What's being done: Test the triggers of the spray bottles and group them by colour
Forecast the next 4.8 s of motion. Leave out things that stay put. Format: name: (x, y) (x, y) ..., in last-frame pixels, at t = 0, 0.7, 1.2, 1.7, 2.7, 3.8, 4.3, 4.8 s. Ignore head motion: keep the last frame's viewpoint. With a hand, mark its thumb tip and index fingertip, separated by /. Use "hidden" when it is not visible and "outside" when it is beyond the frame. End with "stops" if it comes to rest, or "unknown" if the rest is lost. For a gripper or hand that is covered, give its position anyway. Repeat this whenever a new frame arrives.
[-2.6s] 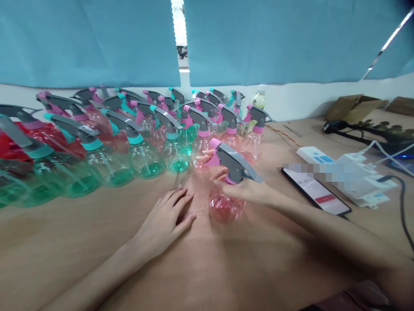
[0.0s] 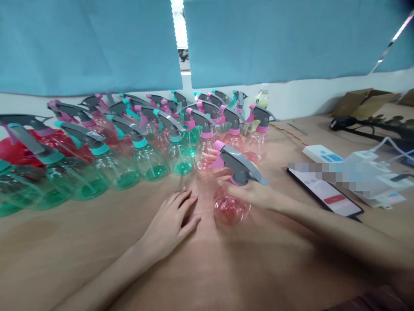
right hand: (224, 184)/(206, 152) (224, 182)/(213, 164) (223, 183)/(211, 171) (226, 184)/(220, 180) (229, 184)/(228, 183) (221, 182)/(213, 179) stops

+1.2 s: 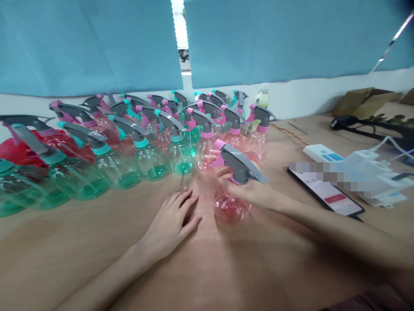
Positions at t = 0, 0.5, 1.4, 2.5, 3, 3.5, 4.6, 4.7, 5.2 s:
right hand: (224, 182)/(212, 170) (227, 183)/(221, 179) (230, 184)/(229, 182) (222, 181)/(214, 178) (224, 182)/(216, 178) (225, 183)/(216, 177) (232, 184)/(228, 176) (232, 184)/(226, 177) (230, 184)/(210, 170)

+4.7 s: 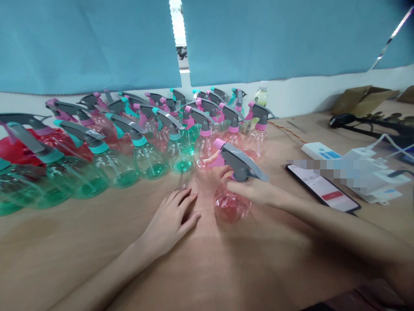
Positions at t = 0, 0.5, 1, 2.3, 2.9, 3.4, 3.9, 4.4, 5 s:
pink spray bottle: (234, 187) (233, 187) (233, 187) (269, 181) (281, 130) (276, 133) (277, 134) (279, 141) (279, 141)
left hand: (199, 213)/(198, 196) (199, 213)/(197, 195) (198, 213)/(197, 195) (234, 198)/(231, 187) (268, 180)/(267, 171) (270, 178)/(268, 171) (266, 179)/(265, 171) (210, 200)/(212, 190) (79, 247)/(90, 229)
right hand: (230, 182)/(224, 175) (228, 182)/(208, 169) (226, 182)/(211, 174) (275, 180)/(271, 178) (283, 118)/(278, 121) (279, 119)/(271, 126) (284, 133)/(296, 118) (219, 194)/(211, 184) (97, 233)/(91, 227)

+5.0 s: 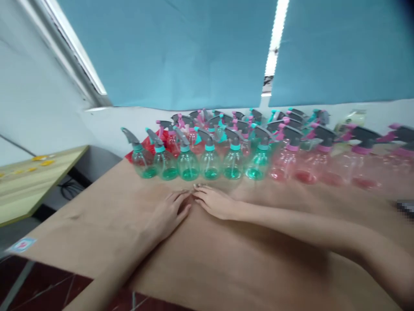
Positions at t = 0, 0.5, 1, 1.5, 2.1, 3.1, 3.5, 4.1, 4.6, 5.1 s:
green spray bottle: (142, 158) (142, 158) (140, 162) (141, 192) (218, 201) (354, 192) (347, 189) (344, 187) (340, 186) (343, 184)
left hand: (189, 204)/(192, 196) (144, 169)/(132, 160) (152, 167)/(136, 157) (162, 198)/(140, 185) (236, 219)/(207, 189) (308, 222)/(297, 193) (297, 219)/(290, 197) stops
right hand: (198, 200)/(191, 195) (153, 191)/(148, 188) (155, 190)/(149, 188) (146, 202)/(154, 176) (199, 196)/(203, 182) (332, 178)/(317, 160) (331, 179)/(327, 178) (329, 179)/(322, 177) (320, 177)/(309, 156) (320, 175)/(313, 163)

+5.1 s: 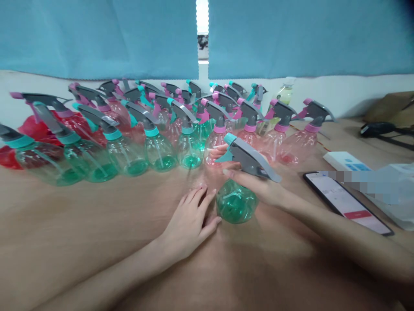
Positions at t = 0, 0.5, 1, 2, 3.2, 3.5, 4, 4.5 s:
right hand: (224, 173)/(219, 159) (226, 173)/(221, 166) (227, 173)/(226, 175) (237, 177)/(232, 174) (230, 179)/(224, 171) (232, 182)/(223, 179) (232, 182)/(213, 155) (233, 181)/(229, 181)

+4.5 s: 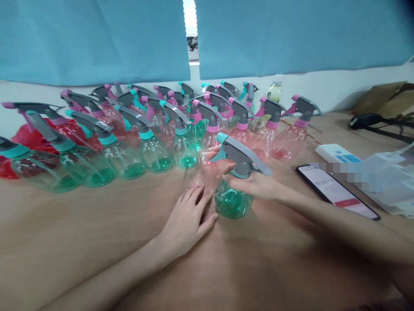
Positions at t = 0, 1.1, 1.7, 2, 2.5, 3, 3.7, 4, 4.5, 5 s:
right hand: (226, 178)/(222, 178) (227, 177)/(218, 171) (226, 175)/(221, 171) (226, 176)/(210, 160) (227, 178)/(207, 155) (227, 178)/(212, 162) (227, 178)/(210, 161) (226, 176)/(212, 164) (223, 175)/(221, 169) (228, 178)/(210, 163)

